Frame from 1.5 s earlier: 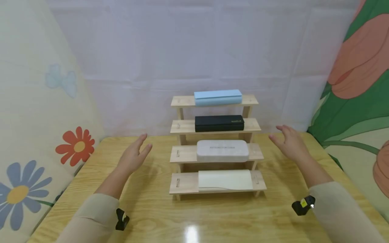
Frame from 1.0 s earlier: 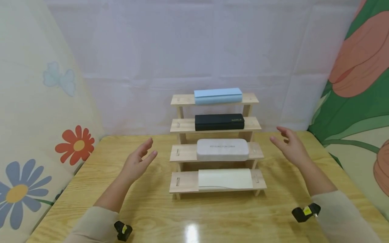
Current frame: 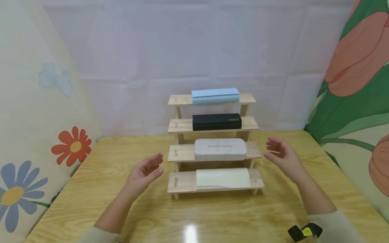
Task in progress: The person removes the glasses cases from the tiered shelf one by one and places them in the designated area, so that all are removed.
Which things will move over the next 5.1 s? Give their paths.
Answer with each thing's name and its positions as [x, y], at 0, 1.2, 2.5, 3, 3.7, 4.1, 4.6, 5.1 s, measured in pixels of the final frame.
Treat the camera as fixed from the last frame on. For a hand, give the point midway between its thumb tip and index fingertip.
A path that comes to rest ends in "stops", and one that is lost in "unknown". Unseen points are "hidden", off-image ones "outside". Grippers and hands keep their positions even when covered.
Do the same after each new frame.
cream folding glasses case: [223, 179] [223, 179] [223, 179] [223, 179] [224, 178] [227, 178] [235, 175] [247, 166]
left hand: [151, 161] [159, 182] [160, 186] stops
right hand: [253, 144] [239, 171] [223, 176] [216, 178] [217, 178] [220, 177] [228, 174] [240, 167]

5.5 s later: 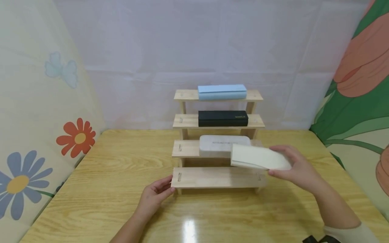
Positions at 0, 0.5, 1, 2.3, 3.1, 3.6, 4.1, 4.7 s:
cream folding glasses case: [261, 158] [276, 150] [294, 147] [304, 161] [299, 169] [298, 168] [296, 166] [296, 164]
right hand: [255, 158] [270, 152] [286, 148] [295, 162] [290, 169] [288, 169] [287, 167] [286, 165]

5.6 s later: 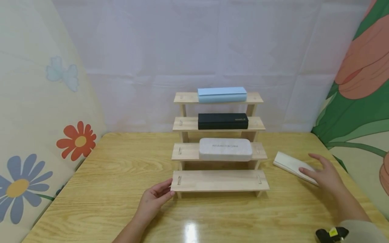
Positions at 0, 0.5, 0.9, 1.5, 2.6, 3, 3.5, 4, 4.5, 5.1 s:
right hand: [290, 159] [284, 154] [279, 151] [265, 148] [244, 147] [238, 146] [230, 145] [225, 144] [222, 146] [219, 147]

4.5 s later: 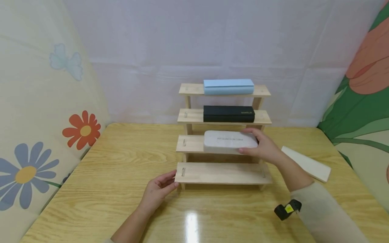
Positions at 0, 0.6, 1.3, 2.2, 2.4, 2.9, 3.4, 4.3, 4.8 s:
white rounded glasses case with lettering: [230, 142] [231, 143] [231, 143] [243, 142] [246, 142] [260, 141] [274, 140] [300, 141] [311, 147]
right hand: [226, 139] [223, 141] [224, 140] [235, 141] [238, 140] [253, 139] [268, 139] [293, 140] [303, 147]

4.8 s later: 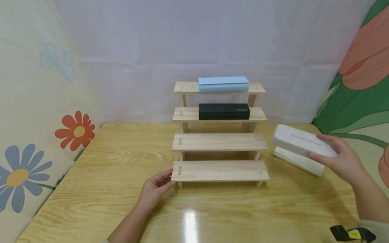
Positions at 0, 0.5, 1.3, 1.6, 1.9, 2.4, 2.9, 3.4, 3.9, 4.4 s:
cream folding glasses case: [299, 160] [299, 160] [299, 160] [299, 160] [299, 160] [299, 160] [299, 160] [299, 153] [298, 148] [297, 144]
white rounded glasses case with lettering: [306, 143] [304, 154] [301, 165] [298, 167] [297, 170] [296, 170] [296, 171] [297, 167] [297, 161] [299, 158]
right hand: [298, 143] [297, 152] [293, 165] [291, 167] [290, 169] [288, 172] [288, 172] [289, 168] [289, 162] [298, 160]

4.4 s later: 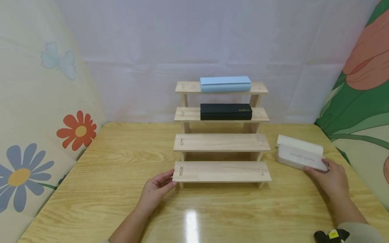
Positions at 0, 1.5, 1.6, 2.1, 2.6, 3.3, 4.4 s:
cream folding glasses case: [300, 145] [296, 137] stops
white rounded glasses case with lettering: [302, 159] [300, 150] stops
right hand: [301, 161] [305, 152] [306, 151] [307, 143] [299, 132] [284, 120] [246, 106]

